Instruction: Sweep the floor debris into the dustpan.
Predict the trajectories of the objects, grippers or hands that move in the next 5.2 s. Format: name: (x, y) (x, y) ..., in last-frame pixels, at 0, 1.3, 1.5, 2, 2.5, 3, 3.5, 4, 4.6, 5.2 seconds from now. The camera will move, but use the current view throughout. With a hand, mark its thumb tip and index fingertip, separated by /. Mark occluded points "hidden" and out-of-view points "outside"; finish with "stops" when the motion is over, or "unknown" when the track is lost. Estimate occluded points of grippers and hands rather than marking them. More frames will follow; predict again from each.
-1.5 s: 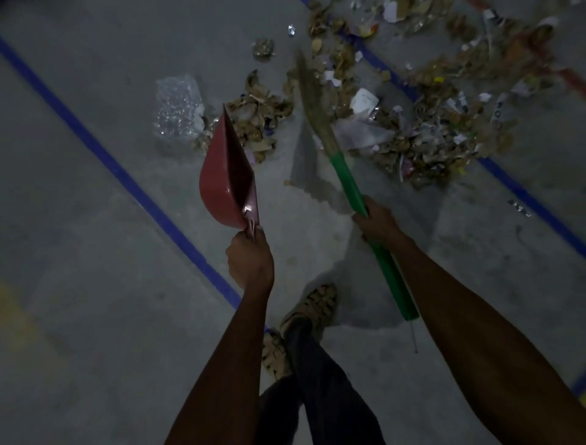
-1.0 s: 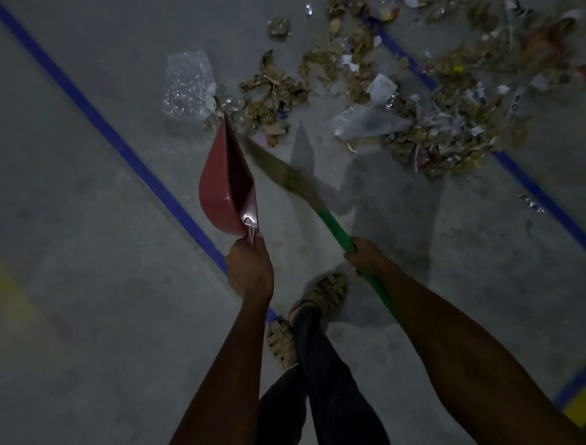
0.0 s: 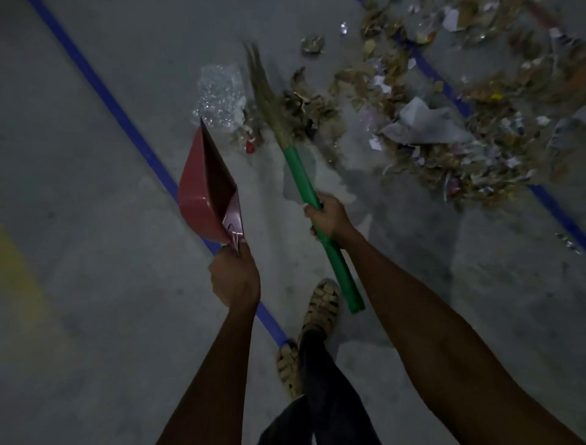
red dustpan: (210, 193) (136, 103) (129, 107) (170, 103) (244, 111) (347, 116) (390, 105) (307, 53) outside (298, 4)
green-handled grass broom: (299, 174) (235, 133) (242, 145) (349, 139) (344, 191) (497, 196) (516, 159) (385, 79) (354, 59) (397, 85)
pile of paper and cardboard scraps: (453, 119) (405, 76) (405, 76) (432, 72) (465, 91) (546, 78) outside (502, 44) (464, 18) (504, 19)
crumpled clear plastic wrap: (221, 95) (227, 95) (238, 94) (299, 76) (356, 59) (356, 59) (356, 59) (344, 61) (371, 62) (398, 80)
translucent white plastic bag: (427, 126) (427, 126) (427, 126) (427, 126) (427, 126) (492, 95) (583, 52) (541, 110) stops
white square packet: hidden hidden hidden hidden hidden (465, 78) (442, 79) (442, 79) (442, 79) (467, 87)
left hand: (241, 239)/(239, 253) (168, 150)/(169, 172) (162, 151)/(162, 173) (190, 152)/(189, 171) (260, 164)/(256, 184) (358, 173)/(346, 192) (393, 165)/(380, 185) (317, 106)/(309, 127) (272, 37)/(267, 57) (300, 54)/(294, 72)
right hand: (308, 208)/(307, 204) (243, 153)/(243, 160) (250, 169)/(253, 177) (336, 160)/(342, 169) (356, 230)/(354, 229) (488, 211)/(488, 216) (492, 189)/(490, 190) (378, 101)/(375, 103) (344, 77)/(343, 82) (374, 111)/(375, 112)

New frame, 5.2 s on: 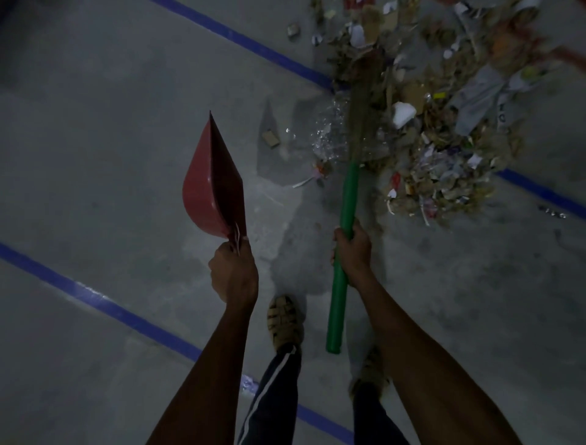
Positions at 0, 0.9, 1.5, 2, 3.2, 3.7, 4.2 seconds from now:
red dustpan: (213, 185) (318, 219) (399, 202) (368, 204) (274, 110) (212, 100) (234, 25)
green-handled grass broom: (349, 195) (465, 206) (509, 239) (421, 245) (391, 160) (325, 166) (353, 74)
pile of paper and cardboard scraps: (435, 115) (498, 113) (535, 131) (508, 142) (471, 71) (433, 66) (442, 24)
crumpled clear plastic wrap: (333, 131) (401, 95) hidden hidden hidden hidden hidden
white square packet: (403, 114) (431, 75) (450, 51) stops
left hand: (241, 236)/(242, 253) (347, 273)/(350, 295) (414, 262)/(401, 278) (386, 261)/(373, 277) (301, 186)/(296, 208) (242, 156)/(243, 175) (263, 84)/(263, 107)
right hand: (338, 231)/(339, 228) (456, 229)/(456, 230) (494, 277)/(492, 271) (438, 282)/(432, 273) (397, 211)/(395, 197) (329, 194)/(333, 196) (354, 123)/(356, 111)

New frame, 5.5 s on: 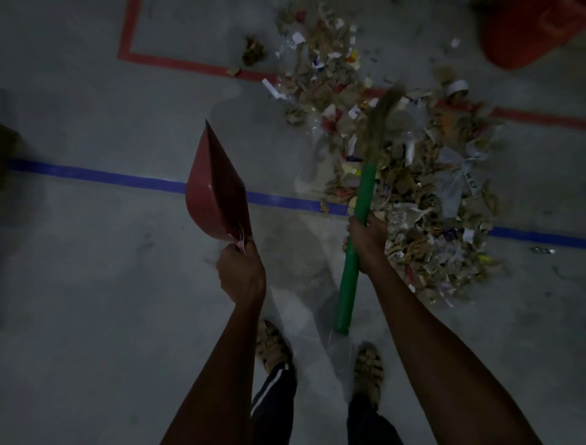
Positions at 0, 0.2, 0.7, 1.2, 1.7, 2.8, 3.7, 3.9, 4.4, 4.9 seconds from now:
red dustpan: (217, 189) (198, 170) (181, 126) (209, 70) (185, 22) outside (136, 1) outside outside outside
green-handled grass broom: (363, 200) (331, 176) (298, 158) (338, 166) (283, 96) (237, 81) (222, 42) (195, 19) (204, 61) (216, 97)
pile of paper and cardboard scraps: (417, 174) (408, 173) (390, 151) (410, 155) (396, 138) (392, 148) (401, 158) (401, 158) (401, 158) (311, 56)
left hand: (246, 238)/(245, 252) (226, 220)/(226, 235) (203, 170)/(200, 186) (223, 118)/(215, 137) (188, 73)/(180, 91) (105, 47)/(99, 65) (132, 47)/(124, 63) (113, 25)/(106, 43) (102, 7)/(95, 22) (107, 34)/(98, 49)
right hand: (351, 219)/(351, 221) (322, 201)/(323, 203) (290, 173)/(292, 178) (323, 165)/(320, 173) (270, 97)/(266, 99) (226, 86)/(221, 89) (211, 46)/(210, 47) (180, 24)/(184, 33) (182, 72)/(183, 80) (200, 99)/(196, 99)

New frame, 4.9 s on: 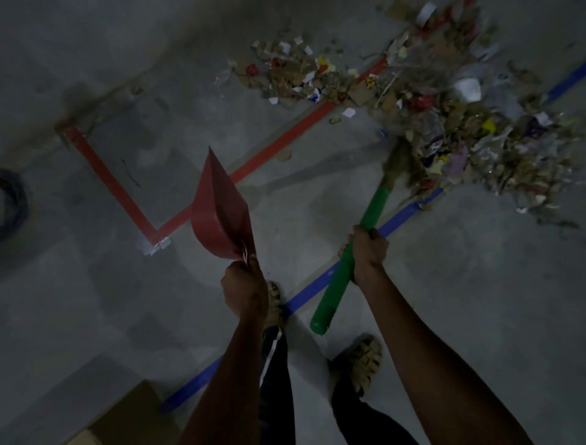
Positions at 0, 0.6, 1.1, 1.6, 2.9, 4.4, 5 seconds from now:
red dustpan: (221, 211) (225, 224) (249, 207) (211, 160) (88, 86) (144, 21) (231, 8)
green-handled grass broom: (371, 216) (305, 218) (408, 208) (321, 137) (191, 115) (289, 128) (340, 90)
pile of paper and cardboard scraps: (453, 115) (463, 129) (482, 119) (440, 112) (440, 112) (424, 84) (441, 84)
left hand: (251, 255)/(253, 274) (254, 266)/(254, 282) (277, 253)/(275, 269) (242, 206)/(242, 226) (123, 134)/(123, 154) (159, 77)/(154, 96) (228, 64)/(221, 82)
right hand: (354, 229)/(353, 232) (304, 240)/(305, 243) (392, 226)/(393, 229) (313, 158)/(310, 158) (194, 138)/(197, 143) (276, 134)/(275, 140) (326, 93)/(324, 98)

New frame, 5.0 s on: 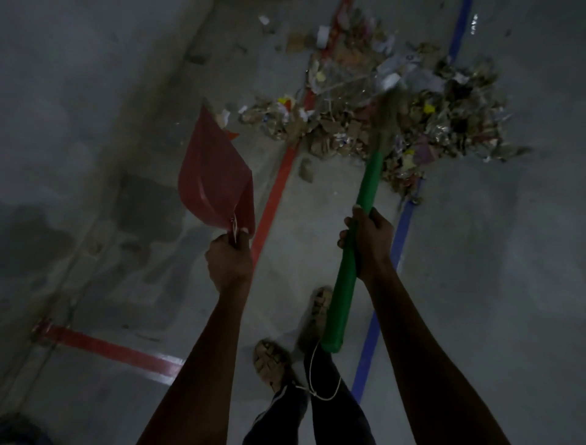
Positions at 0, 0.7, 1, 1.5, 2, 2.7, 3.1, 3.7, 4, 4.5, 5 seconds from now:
red dustpan: (216, 176) (144, 174) (133, 179) (104, 156) (105, 149) (110, 158) (144, 199) (177, 244) (161, 258) (74, 341) (39, 353)
green-handled grass broom: (365, 200) (236, 160) (210, 169) (257, 157) (203, 157) (250, 181) (232, 234) (304, 253) (262, 277) (194, 283) (171, 287)
pile of paper and cardboard scraps: (394, 110) (369, 104) (369, 104) (351, 93) (324, 82) (324, 91) (298, 144) stops
left hand: (243, 227)/(240, 244) (183, 214)/(188, 232) (168, 213)/(172, 231) (134, 197)/(136, 215) (132, 193)/(135, 209) (136, 205)/(136, 219) (171, 244)/(171, 257) (208, 288)/(208, 300) (196, 299)/(197, 307) (130, 361)/(138, 373) (100, 365)/(115, 377)
right hand: (356, 210)/(352, 211) (234, 177)/(235, 174) (212, 188)/(219, 188) (247, 173)/(252, 177) (198, 173)/(201, 174) (239, 199)/(245, 201) (233, 258)/(243, 252) (304, 287)/(316, 267) (273, 302)/(277, 290) (213, 309)/(212, 290) (180, 303)/(186, 295)

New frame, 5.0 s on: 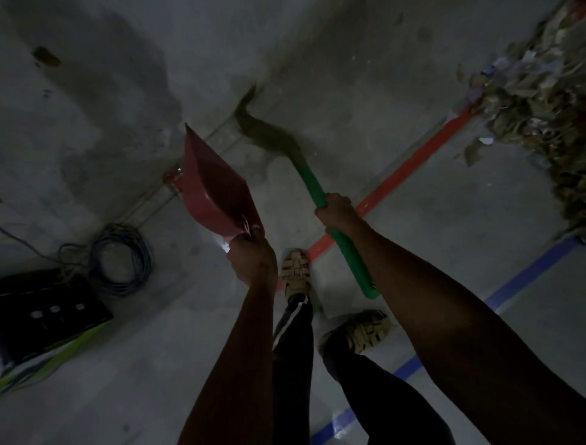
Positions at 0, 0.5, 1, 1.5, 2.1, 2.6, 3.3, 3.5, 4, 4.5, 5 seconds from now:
red dustpan: (216, 188) (245, 156) (270, 166) (286, 128) (383, 40) outside outside outside outside outside outside
green-handled grass broom: (316, 191) (393, 148) (388, 187) (375, 164) (535, 114) (565, 56) (540, 39) outside outside outside outside
pile of paper and cardboard scraps: (545, 96) (545, 96) (545, 96) (545, 96) outside outside outside outside outside outside outside
left hand: (253, 225)/(255, 241) (277, 200)/(272, 217) (295, 214)/(288, 229) (308, 179)/(299, 192) (398, 99)/(379, 115) (489, 55)/(460, 72) (434, 1)/(415, 25) outside outside outside outside
right hand: (319, 210)/(322, 206) (384, 183)/(390, 177) (383, 219)/(390, 217) (382, 197)/(383, 186) (520, 138)/(522, 142) (552, 80)/(552, 82) (521, 61)/(522, 67) (532, 21)/(534, 28) outside outside outside

